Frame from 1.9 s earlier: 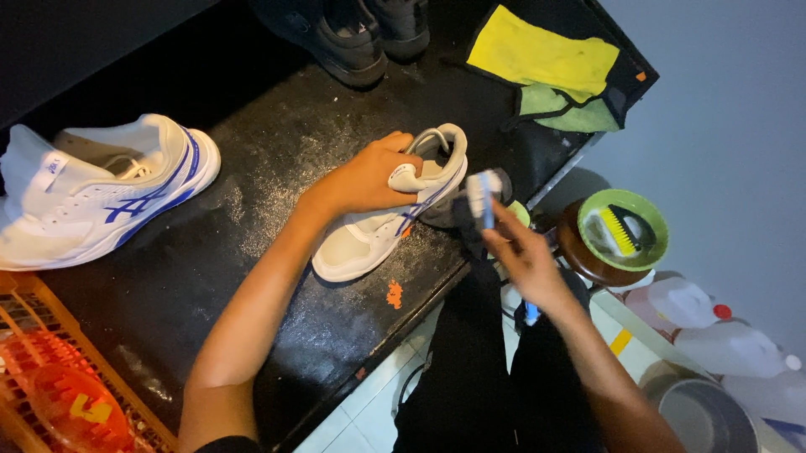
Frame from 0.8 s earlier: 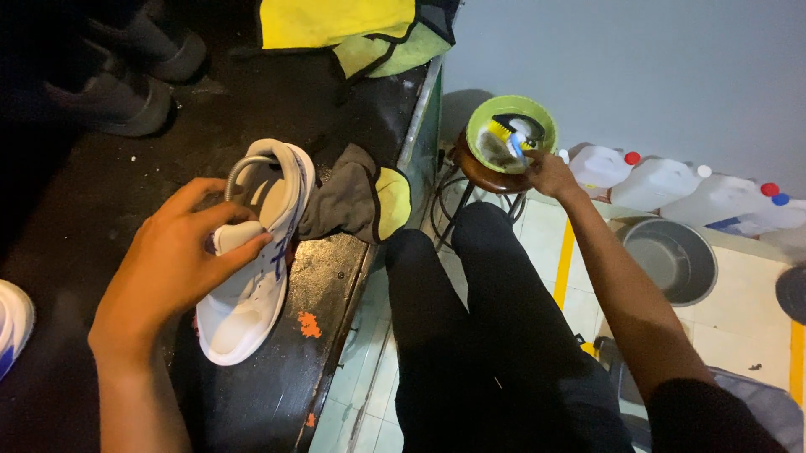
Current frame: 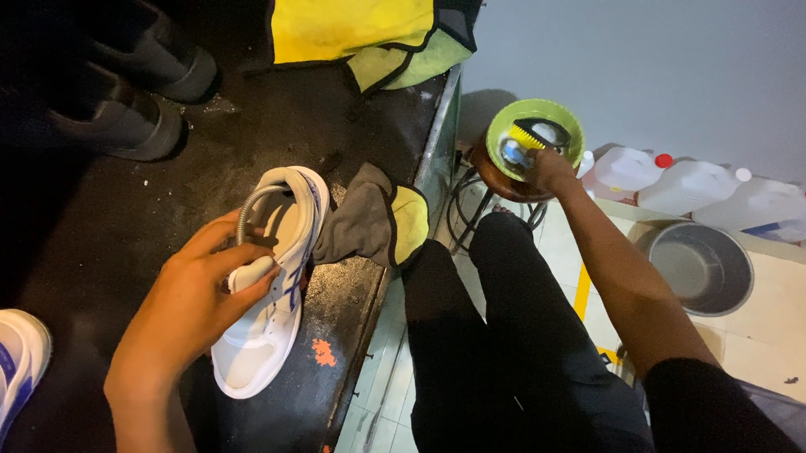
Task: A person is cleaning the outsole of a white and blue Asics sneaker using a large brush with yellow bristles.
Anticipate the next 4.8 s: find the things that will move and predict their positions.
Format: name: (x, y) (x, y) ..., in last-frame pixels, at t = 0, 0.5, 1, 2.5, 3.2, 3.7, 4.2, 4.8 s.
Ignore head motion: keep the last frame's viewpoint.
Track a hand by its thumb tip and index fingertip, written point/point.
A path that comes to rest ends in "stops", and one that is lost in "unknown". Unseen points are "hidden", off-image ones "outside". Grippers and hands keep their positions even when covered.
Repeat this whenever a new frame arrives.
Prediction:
white and blue Asics sneaker: (271, 284) (266, 290) (251, 301) (240, 320) (257, 319) (249, 322) (245, 331) (245, 328)
light blue brush with white bristles: (529, 159) (541, 161) (562, 159) (498, 199) (335, 290) (328, 309) (332, 275) (332, 258)
left hand: (272, 280)/(272, 260) (274, 282)/(272, 263) (273, 285)/(247, 252) (229, 274)/(228, 275) (249, 264)/(248, 269) (243, 272)/(240, 276) (242, 278)/(235, 283) (249, 278)/(248, 275)
right hand: (527, 173)/(528, 158) (533, 160)/(538, 163) (552, 162)/(559, 150) (493, 202)/(491, 161) (337, 293)/(302, 261) (335, 317)/(293, 288) (340, 290)/(302, 251) (347, 268)/(307, 242)

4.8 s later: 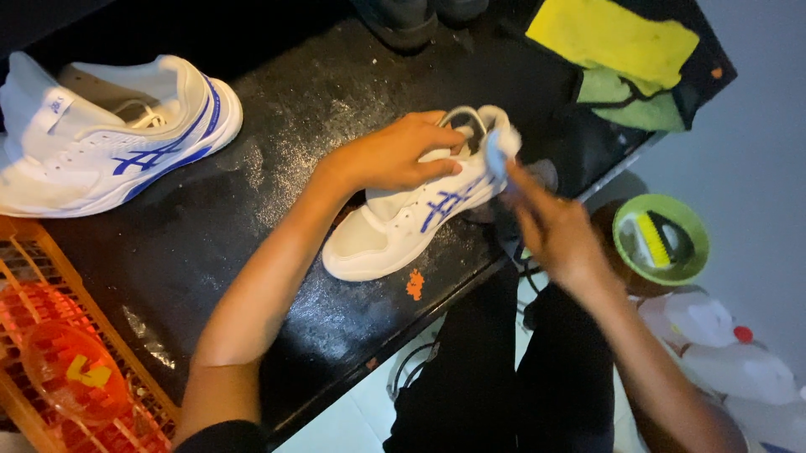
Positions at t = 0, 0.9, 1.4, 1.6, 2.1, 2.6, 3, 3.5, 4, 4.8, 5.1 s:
white and blue Asics sneaker: (422, 201) (411, 201) (425, 202) (421, 202) (419, 204) (434, 205) (441, 209) (442, 208) (445, 206) (453, 209) (452, 211)
light blue brush with white bristles: (515, 195) (498, 225) (505, 191) (481, 227) (483, 225) (489, 209) (480, 226) (504, 191) (499, 196) (502, 208) (512, 188)
left hand: (459, 165)/(454, 163) (453, 170)/(450, 166) (462, 176)/(467, 164) (461, 180)/(471, 162) (461, 183)/(468, 169) (471, 194)/(485, 160) (468, 199)/(486, 160) (466, 202)/(484, 165) (467, 205)/(479, 173) (474, 208)/(491, 170) (474, 209)/(491, 170)
right hand: (519, 211)/(507, 170) (493, 238)/(489, 195) (495, 197)/(509, 152) (472, 226)/(487, 187) (479, 224)/(494, 182) (485, 203)/(503, 167) (475, 228)/(488, 198) (499, 189)/(516, 158) (494, 191)/(513, 162) (496, 212)/(514, 180) (503, 191)/(525, 158)

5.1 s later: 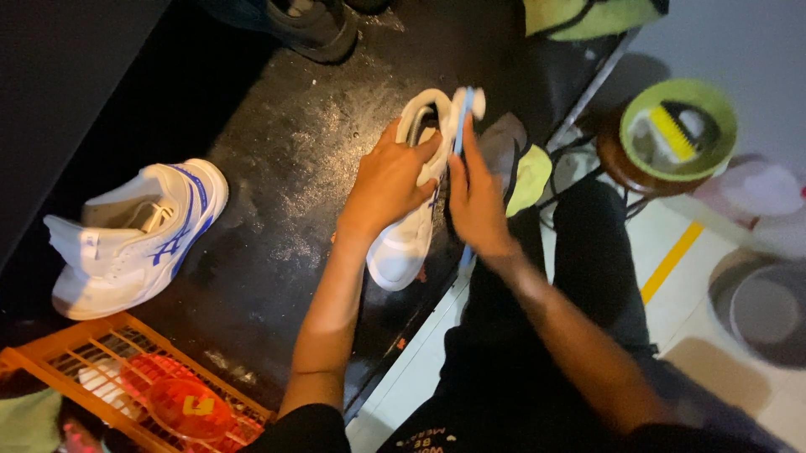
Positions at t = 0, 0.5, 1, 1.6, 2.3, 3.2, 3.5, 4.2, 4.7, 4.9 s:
white and blue Asics sneaker: (412, 195) (413, 198) (415, 197) (416, 195) (398, 189) stops
light blue brush with white bristles: (461, 154) (449, 210) (463, 185) (493, 165) (479, 164) (465, 198) (462, 194) (467, 197) (474, 192) (490, 163)
left hand: (432, 185)/(439, 138) (433, 187)/(438, 138) (436, 188)/(437, 142) (443, 196)/(429, 155) (414, 195)/(411, 182) (419, 191)/(415, 193) stops
right hand: (452, 161)/(464, 117) (442, 222)/(447, 180) (459, 184)/(463, 145) (481, 175)/(469, 132) (484, 174)/(455, 139) (480, 207)/(451, 187) (479, 206)/(451, 189) (487, 215)/(465, 196) (484, 208)/(471, 197) (498, 178)/(487, 168)

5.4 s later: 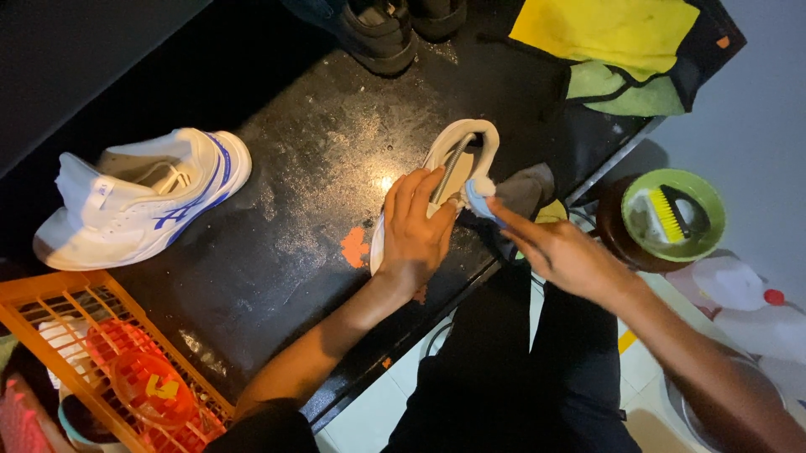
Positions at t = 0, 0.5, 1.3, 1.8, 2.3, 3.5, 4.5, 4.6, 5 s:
light blue brush with white bristles: (506, 223) (520, 198) (527, 182) (531, 177) (528, 190) (538, 168) (524, 186) (518, 206) (514, 207)
right hand: (513, 241)/(501, 228) (524, 237)/(523, 241) (534, 207)/(510, 168) (546, 203)/(517, 170) (547, 214)/(509, 181) (572, 192)/(519, 151) (548, 210)/(508, 179) (536, 231)/(502, 194) (519, 229)/(518, 222)

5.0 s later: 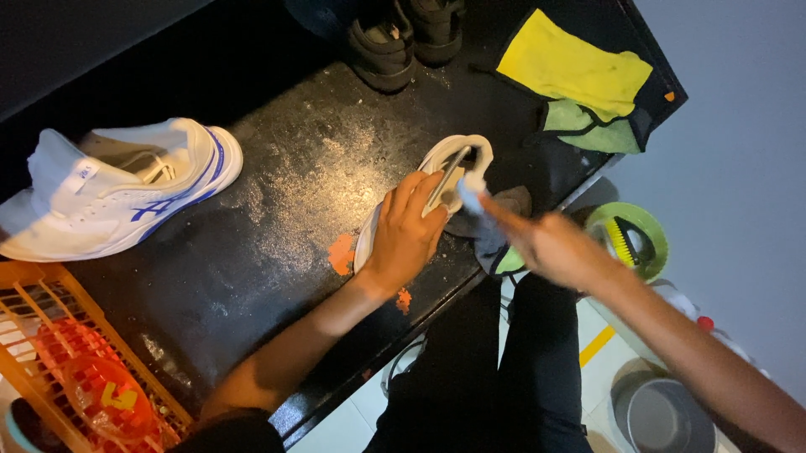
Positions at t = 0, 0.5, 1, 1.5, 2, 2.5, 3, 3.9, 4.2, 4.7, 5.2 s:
white and blue Asics sneaker: (421, 209) (422, 207) (421, 209) (422, 211) (422, 213) (420, 212) (419, 213) (481, 216) (481, 216) (455, 214) (429, 215)
light blue brush with white bristles: (501, 218) (512, 207) (514, 210) (481, 259) (486, 245) (500, 222) (501, 262) (526, 326) (522, 301) (439, 175) (411, 173)
gray and yellow-green cloth: (495, 235) (495, 235) (495, 235) (495, 235) (495, 235) (495, 235) (495, 235) (495, 235) (495, 235) (499, 204) (492, 167)
left hand: (440, 213)/(442, 213) (441, 211)/(443, 211) (443, 213)/(445, 211) (438, 214)/(440, 209) (444, 213)/(440, 211) (441, 212)/(441, 211) (442, 214)/(441, 207) (576, 321)/(576, 308) (564, 270)/(561, 308) (467, 174)/(452, 190) (432, 169)/(421, 187)
right hand: (506, 238)/(504, 232) (513, 224)/(507, 219) (527, 241)/(528, 249) (472, 268)/(464, 245) (475, 256)/(472, 220) (499, 234)/(491, 215) (498, 261)/(481, 239) (528, 313)/(512, 323) (525, 308)/(498, 293) (524, 227)/(525, 211) (493, 168)/(506, 155)

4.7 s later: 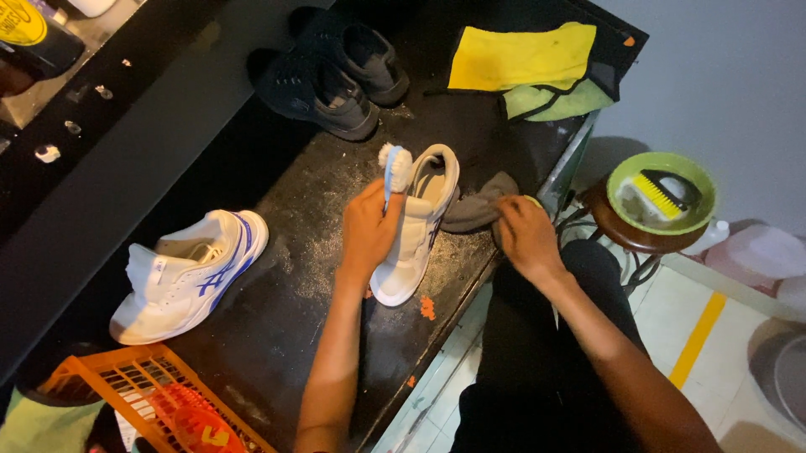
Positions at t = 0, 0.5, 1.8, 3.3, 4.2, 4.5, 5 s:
white and blue Asics sneaker: (413, 228) (402, 236) (406, 229) (408, 237) (411, 244) (415, 246) (421, 250)
light blue brush with white bristles: (382, 201) (371, 208) (363, 203) (381, 180) (388, 190) (392, 195) (429, 201)
gray and yellow-green cloth: (486, 206) (453, 177) (464, 223) (438, 225) (454, 256) (484, 249) (478, 244)
left hand: (401, 193)/(399, 210) (387, 199)/(384, 215) (385, 190)/(374, 211) (395, 181)/(394, 186) (405, 190)/(407, 185) (413, 191)/(408, 197) (448, 199)/(449, 206)
right hand: (500, 218)/(495, 205) (435, 180)/(436, 167) (443, 254)/(441, 249) (435, 248)/(432, 229) (448, 269)/(443, 243) (490, 228)/(499, 220) (467, 238)/(490, 205)

